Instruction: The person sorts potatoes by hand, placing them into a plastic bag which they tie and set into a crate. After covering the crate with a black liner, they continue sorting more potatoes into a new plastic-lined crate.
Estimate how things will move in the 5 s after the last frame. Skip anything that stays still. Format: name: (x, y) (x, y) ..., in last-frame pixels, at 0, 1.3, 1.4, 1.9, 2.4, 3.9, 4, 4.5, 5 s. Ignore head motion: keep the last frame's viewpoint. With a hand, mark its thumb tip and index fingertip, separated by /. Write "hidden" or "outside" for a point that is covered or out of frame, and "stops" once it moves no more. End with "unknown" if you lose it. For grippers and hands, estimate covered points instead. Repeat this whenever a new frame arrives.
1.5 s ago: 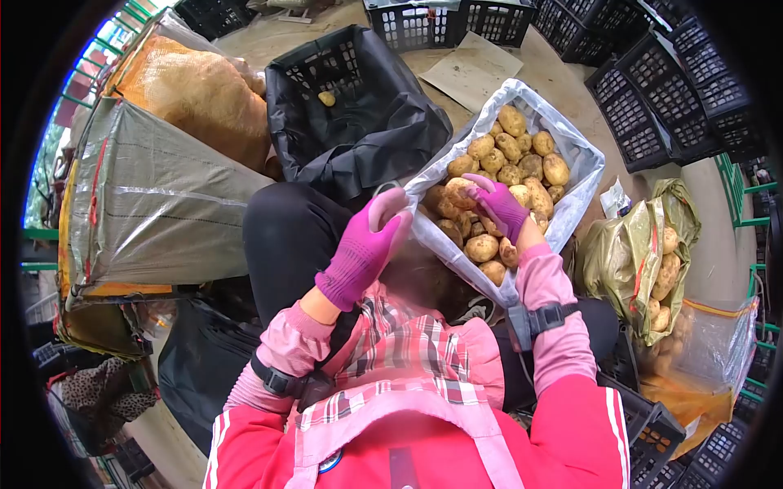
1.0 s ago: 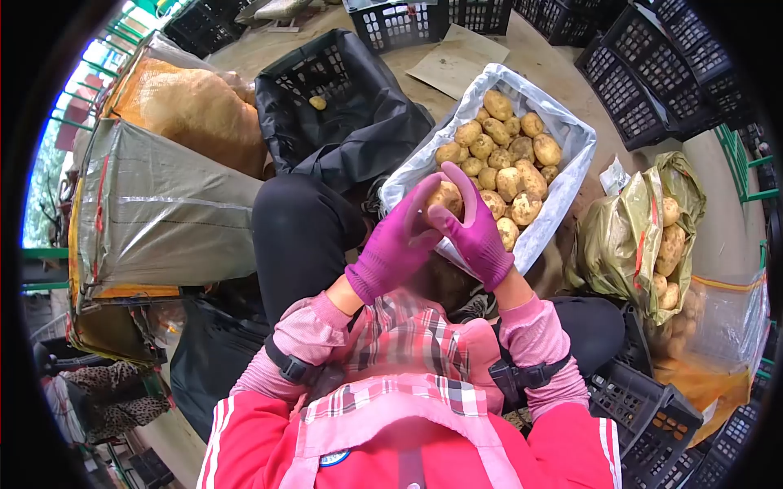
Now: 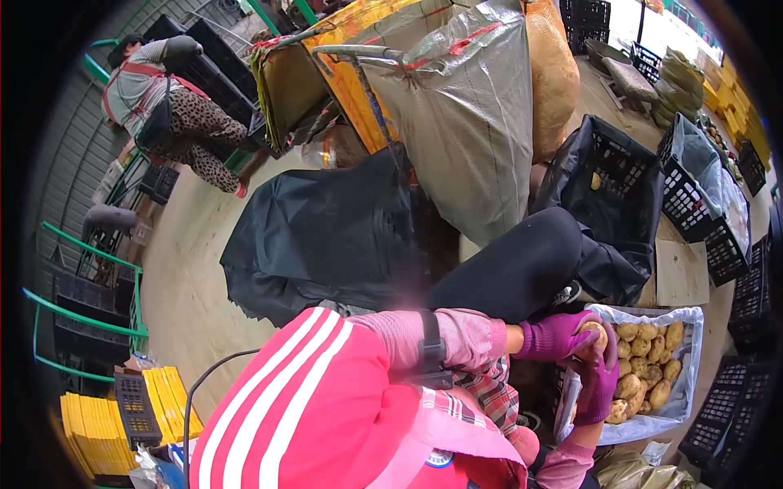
dirt-speckled yellow potato: (592, 335) (634, 370) (635, 373) (634, 379) (635, 376) (661, 249) stops
oval pale yellow potato: hidden hidden hidden hidden hidden (628, 367) (627, 374) (623, 381) (616, 383)
left hand: (598, 340)/(603, 328) (623, 340)/(620, 344) (623, 346)/(622, 343) (612, 371)/(626, 349) (595, 374)/(633, 354) (623, 371)/(628, 348) (619, 383)/(634, 349) (622, 375)/(638, 354) (599, 383)/(627, 357)
right hand: (606, 344)/(602, 324) (606, 369)/(635, 351) (609, 368)/(637, 351) (622, 368)/(632, 354) (616, 374)/(628, 353) (625, 382)/(644, 363) (629, 386)/(644, 365) (631, 389)/(633, 375) (619, 389)/(631, 377)

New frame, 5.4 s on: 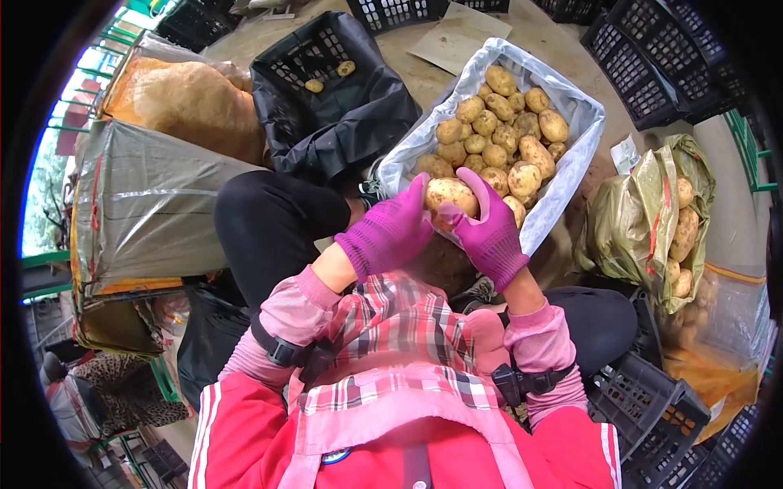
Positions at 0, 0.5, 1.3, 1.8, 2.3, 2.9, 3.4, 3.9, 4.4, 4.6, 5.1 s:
oval pale yellow potato: (450, 200) (418, 201) (413, 220) (401, 215) (419, 232) (390, 207) (395, 208) (401, 214) (394, 217) stops
left hand: (423, 221)/(425, 175) (430, 230)/(409, 167) (414, 246)/(412, 188) (413, 241)/(398, 181) (430, 260)/(417, 198) (396, 215)/(389, 182) (400, 222)/(392, 177) (405, 238)/(405, 179) (397, 238)/(400, 183) stops
right hand: (441, 207)/(462, 174) (421, 222)/(438, 177) (426, 230)/(428, 193) (403, 230)/(411, 183) (428, 209)/(421, 204) (414, 221)/(413, 183) (431, 214)/(416, 185) (429, 221)/(415, 189) (426, 224)/(414, 198) (425, 227)/(411, 198) (426, 223)/(408, 200)

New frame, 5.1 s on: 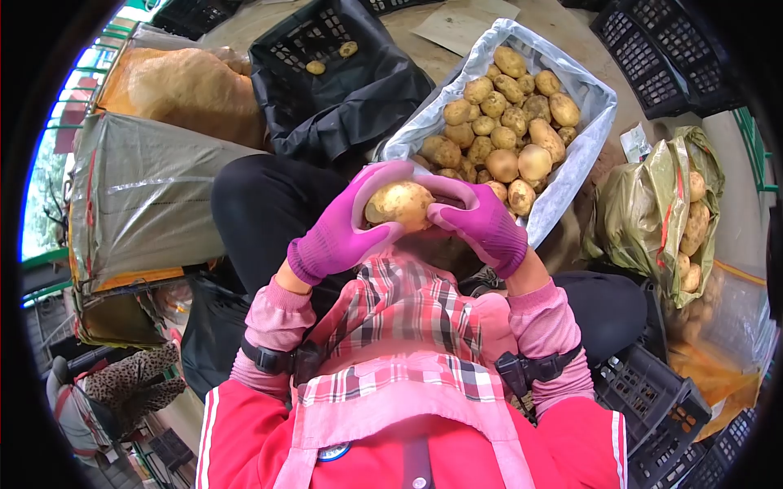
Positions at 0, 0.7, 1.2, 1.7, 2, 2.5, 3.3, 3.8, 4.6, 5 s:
oval pale yellow potato: (399, 205) (413, 204) (416, 196) (418, 190) (429, 187) (419, 185) (421, 185) (417, 182) (419, 183) (309, 90)
round yellow potato with muddy patches: (535, 163) (535, 163) (535, 163) (535, 163) (535, 163) (535, 163) (535, 163) (535, 163) (535, 163) (546, 137)
left hand: (406, 230)/(408, 168) (385, 221)/(413, 166) (412, 204)/(406, 158) (395, 175)/(414, 162) (395, 170)/(415, 151) (417, 184)/(417, 153) (435, 202)/(419, 149) (432, 201)/(413, 148) (409, 177)/(410, 158) (284, 85)/(302, 83)
right hand: (436, 207)/(416, 182) (425, 203)/(418, 175) (414, 225)/(421, 160) (411, 221)/(439, 151) (425, 192)/(443, 147) (448, 174)/(442, 146) (454, 193)/(439, 155) (454, 184)/(436, 153) (425, 202)/(429, 148) (500, 150)/(523, 128)

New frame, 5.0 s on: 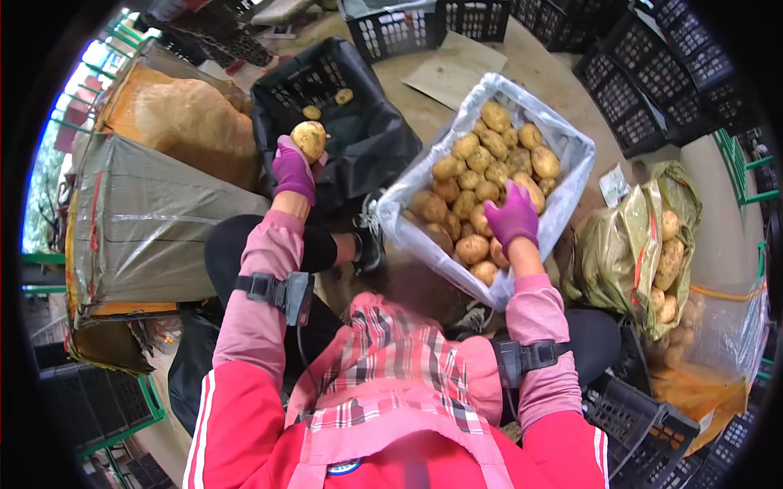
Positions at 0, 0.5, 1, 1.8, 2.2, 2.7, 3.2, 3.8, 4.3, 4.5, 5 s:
oval pale yellow potato: (308, 141) (325, 105) stops
round yellow potato with muddy patches: (526, 194) (449, 172) (434, 236) (389, 255) (408, 243) (410, 253) (410, 249) (400, 239) (294, 143) hidden hidden
large tan potato: (485, 226) (485, 226) (485, 226) (485, 226) (485, 226) (485, 226) (485, 226) (485, 226) (482, 215) (479, 211) (439, 215)
left hand: (287, 137)/(304, 136) (392, 169)/(410, 169) (439, 230)/(432, 211) (368, 232)/(385, 215) (386, 219)/(406, 217) (382, 223)/(412, 212) (411, 252)/(395, 208) (430, 257)/(391, 199) (306, 144)/(284, 136) (317, 146)/(308, 142) (439, 213)/(422, 171)
right hand: (484, 208)/(505, 186) (447, 196)/(459, 152) (428, 205)/(428, 199) (398, 256)/(400, 206) (394, 262)/(420, 200) (435, 234)/(423, 212) (428, 236)/(427, 202) (429, 231)/(414, 214) (469, 226)/(483, 206) (466, 216)/(479, 196) (483, 205)/(443, 196)

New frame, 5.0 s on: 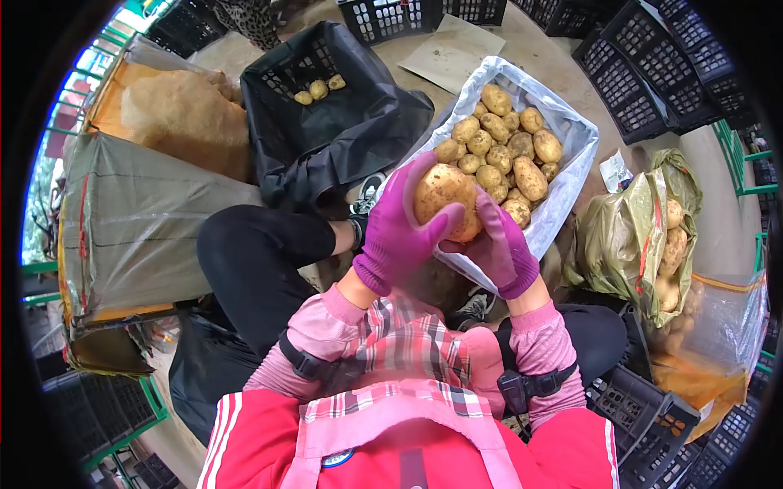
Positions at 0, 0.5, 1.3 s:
large tan potato: (447, 202) (473, 203) (320, 126)
left hand: (448, 200)/(429, 156) (424, 175)/(463, 169) (328, 110)/(313, 107)
right hand: (495, 192)/(450, 182) (481, 237)/(502, 167) (512, 194)/(511, 183)

